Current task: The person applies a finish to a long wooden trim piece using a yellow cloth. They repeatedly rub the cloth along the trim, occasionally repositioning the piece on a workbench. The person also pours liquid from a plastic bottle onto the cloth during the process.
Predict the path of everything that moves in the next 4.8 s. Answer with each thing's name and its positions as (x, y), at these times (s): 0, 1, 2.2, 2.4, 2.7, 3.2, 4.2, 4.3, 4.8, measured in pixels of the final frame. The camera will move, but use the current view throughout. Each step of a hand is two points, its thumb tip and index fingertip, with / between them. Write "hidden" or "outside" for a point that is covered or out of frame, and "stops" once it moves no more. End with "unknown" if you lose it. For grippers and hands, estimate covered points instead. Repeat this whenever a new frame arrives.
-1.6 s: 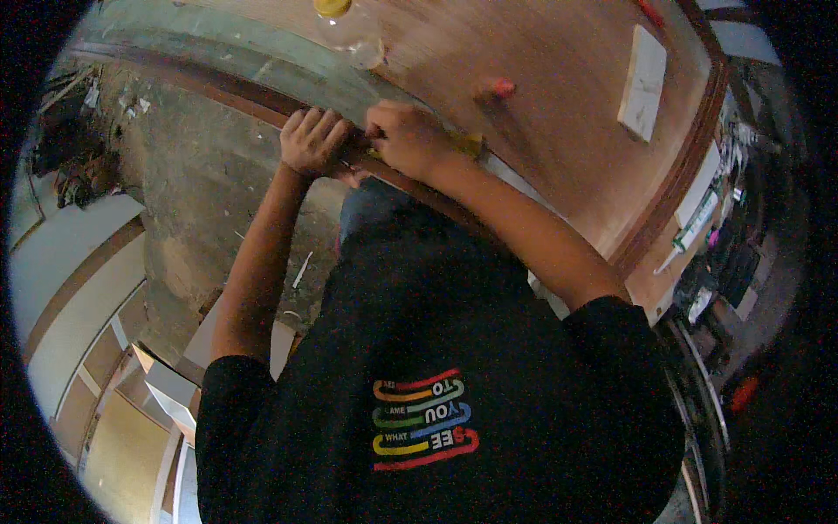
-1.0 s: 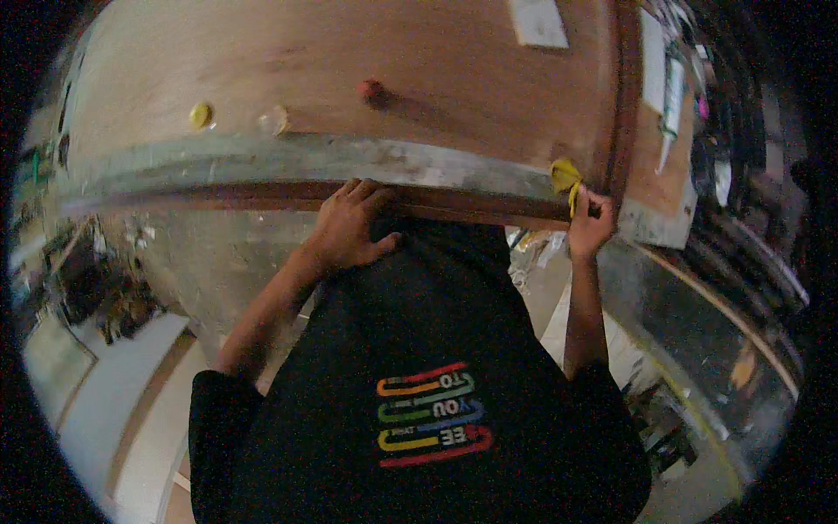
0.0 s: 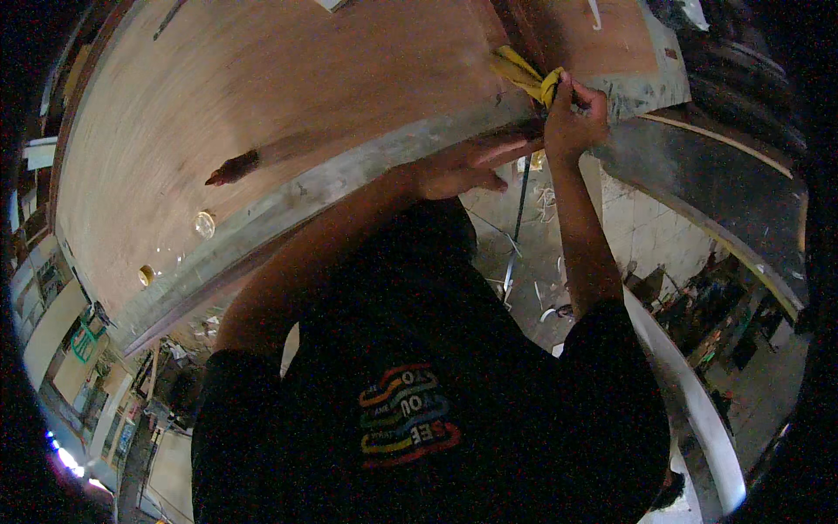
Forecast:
yellow cloth: (532, 77) (528, 78) (488, 16) outside outside (535, 80) outside outside outside
left hand: (506, 191)/(530, 143) (364, 206)/(389, 181) (294, 236)/(282, 237) (295, 236)/(283, 235) (298, 233)/(284, 234) (297, 234)/(285, 234) (315, 271)/(300, 263) (314, 272)/(300, 265) (314, 282)/(302, 278)
right hand: (562, 77)/(572, 84) (560, 78)/(568, 85) (466, 64)/(496, 11) (439, 20)/outside outside (546, 108)/(555, 101) outside outside outside

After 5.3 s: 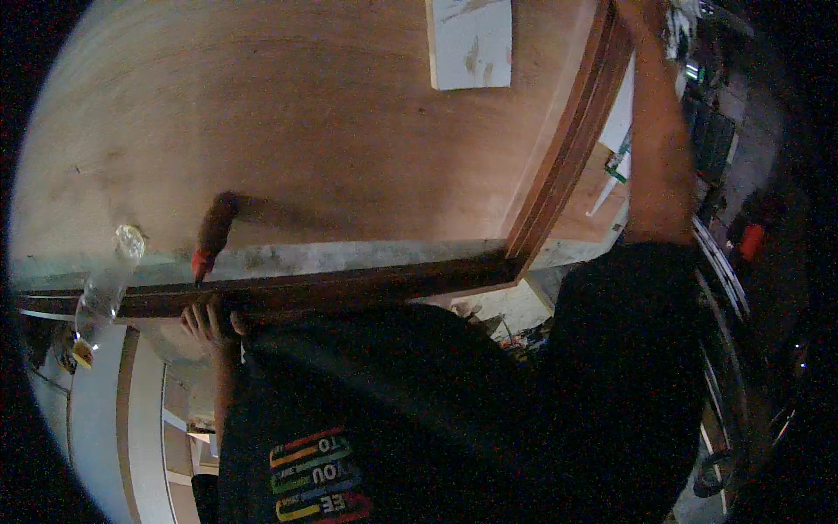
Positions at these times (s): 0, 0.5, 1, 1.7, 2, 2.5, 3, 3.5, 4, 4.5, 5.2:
yellow cloth: (557, 140) (522, 214) (521, 221) (546, 161) (573, 110) (566, 111) (513, 187) (519, 153) outside hidden hidden
left hand: (232, 310)/(212, 295) (235, 279)/(216, 266) (242, 265)/(227, 255) (257, 261)/(235, 258) (270, 252)/(251, 245) (169, 263)/(136, 284) (116, 269)/(103, 300) (114, 271)/(105, 294) (119, 273)/(107, 296) (122, 282)/(110, 306) (108, 266)/(92, 289)
right hand: outside (519, 236)/(530, 237) (503, 239)/(517, 240) (529, 175)/(550, 177) (536, 114)/(557, 115) (518, 91)/(547, 88) (519, 199)/(544, 195) (526, 168)/(538, 158) outside unknown

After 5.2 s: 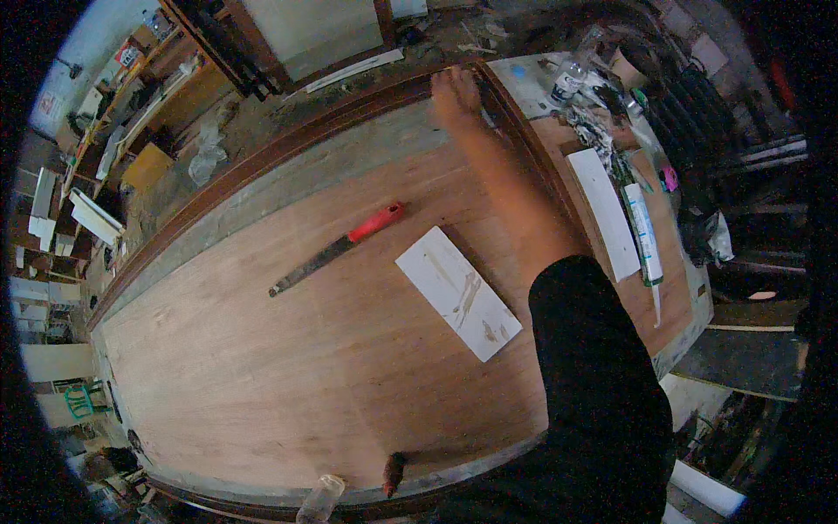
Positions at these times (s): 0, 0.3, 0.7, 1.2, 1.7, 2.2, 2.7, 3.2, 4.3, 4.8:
yellow cloth: (471, 78) (476, 72) (517, 126) (601, 330) (572, 419) (388, 493) (340, 507) outside (154, 514) (129, 508)
clear plastic bottle with yellow cap: (319, 502) (319, 502) (319, 502) (319, 502) (319, 502) (319, 502) (319, 502) outside (173, 519) (145, 514)
left hand: (298, 489)/(279, 500) (308, 496)/(288, 507) (318, 496)/(299, 507) (315, 485)/(292, 496) (318, 486)/(287, 494) (322, 500)/(297, 502) (355, 479)/(308, 460) outside (180, 515)/(165, 511) (152, 512)/(138, 507)
right hand: (442, 90)/(443, 79) (457, 85)/(468, 73) (496, 147)/(498, 144) (583, 346)/(584, 339) (574, 418)/(575, 412) (390, 501)/(380, 489) (331, 510)/(334, 498) outside (151, 514)/(150, 510) (129, 510)/(128, 506)

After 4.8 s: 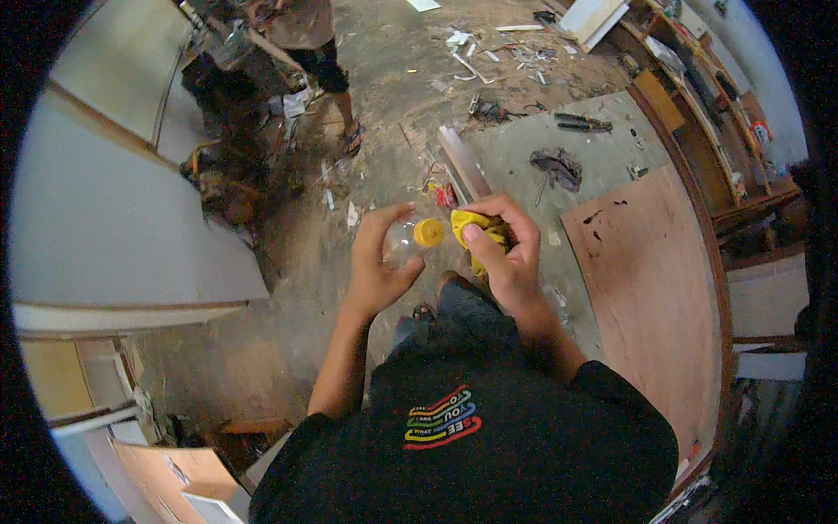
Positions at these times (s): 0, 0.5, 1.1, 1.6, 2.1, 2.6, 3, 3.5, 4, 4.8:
yellow cloth: (479, 233) (454, 58) (506, 17) outside outside outside outside outside (593, 44) (593, 108)
clear plastic bottle with yellow cap: (403, 238) (398, 50) outside outside outside outside outside outside (608, 3) (651, 122)
left hand: (414, 256)/(407, 206) (402, 73)/(417, 37) outside outside outside outside outside outside outside/(616, 1) (648, 108)/(661, 123)
right hand: (464, 227)/(462, 213) (438, 55)/(446, 52) (505, 13)/(512, 20) outside outside outside outside outside (602, 47)/(600, 51) (599, 112)/(594, 115)

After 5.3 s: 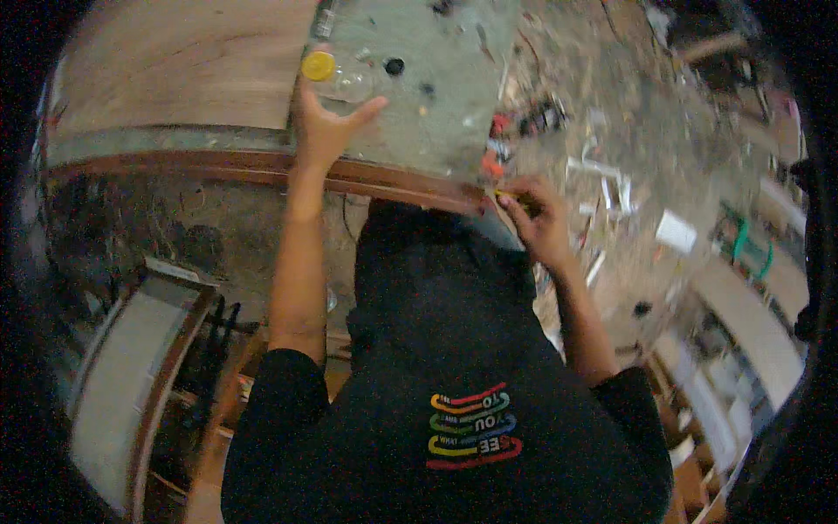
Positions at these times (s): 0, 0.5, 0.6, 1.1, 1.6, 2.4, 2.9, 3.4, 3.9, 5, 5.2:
yellow cloth: (511, 198) (506, 215) (485, 202) (452, 208) (417, 215) (378, 197) (356, 191) (341, 185) (339, 184) (327, 187) (284, 180)
left hand: (376, 96)/(327, 61) (303, 166)/(290, 170) (297, 168)/(286, 174) (283, 162)/(280, 175) (273, 159)/(271, 175) (268, 171)/(272, 180) (269, 177)/(277, 179) (272, 173)/(279, 177) (255, 183)/(261, 160) (241, 185)/(246, 169) (225, 203)/(201, 172)
right hand: (507, 197)/(511, 190) (498, 214)/(502, 208) (486, 207)/(489, 200) (477, 220)/(469, 209) (426, 226)/(423, 207) (398, 205)/(384, 192) (388, 194)/(362, 184) (369, 184)/(347, 179) (362, 187)/(342, 176) (346, 189)/(323, 178) (318, 182)/(292, 173)

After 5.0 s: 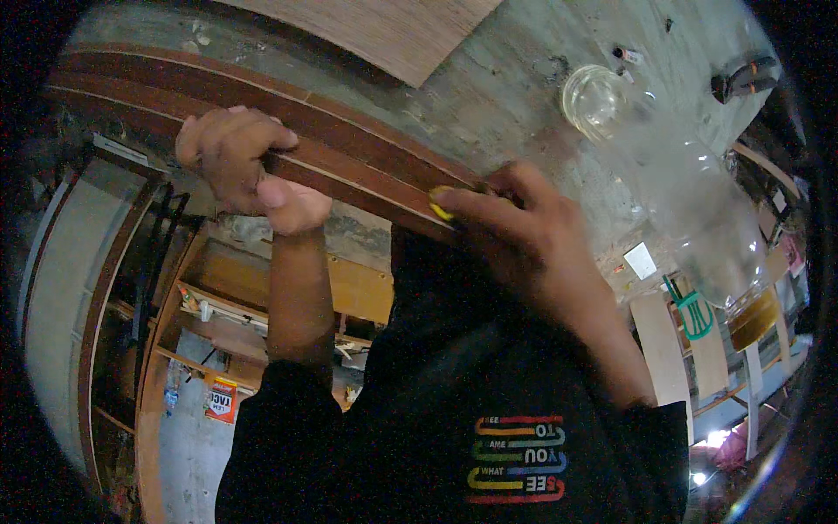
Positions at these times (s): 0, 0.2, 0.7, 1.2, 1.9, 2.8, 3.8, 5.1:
yellow cloth: (441, 207) (361, 165) (412, 179) (418, 182) (413, 180) (203, 86) (152, 90) hidden
left hand: (281, 190)/(281, 118) (236, 231)/(167, 123) (183, 177)/(131, 114) (194, 160)/(134, 118) (183, 159)/(143, 126) (86, 156)/(87, 96) (66, 122)/(70, 79) (73, 139)/(73, 105)
right hand: (472, 224)/(442, 193) (434, 199)/(392, 166) (439, 204)/(403, 162) (444, 205)/(411, 159) (431, 201)/(406, 162) (220, 98)/(206, 76) (181, 110)/(148, 74) (165, 103)/(172, 96)

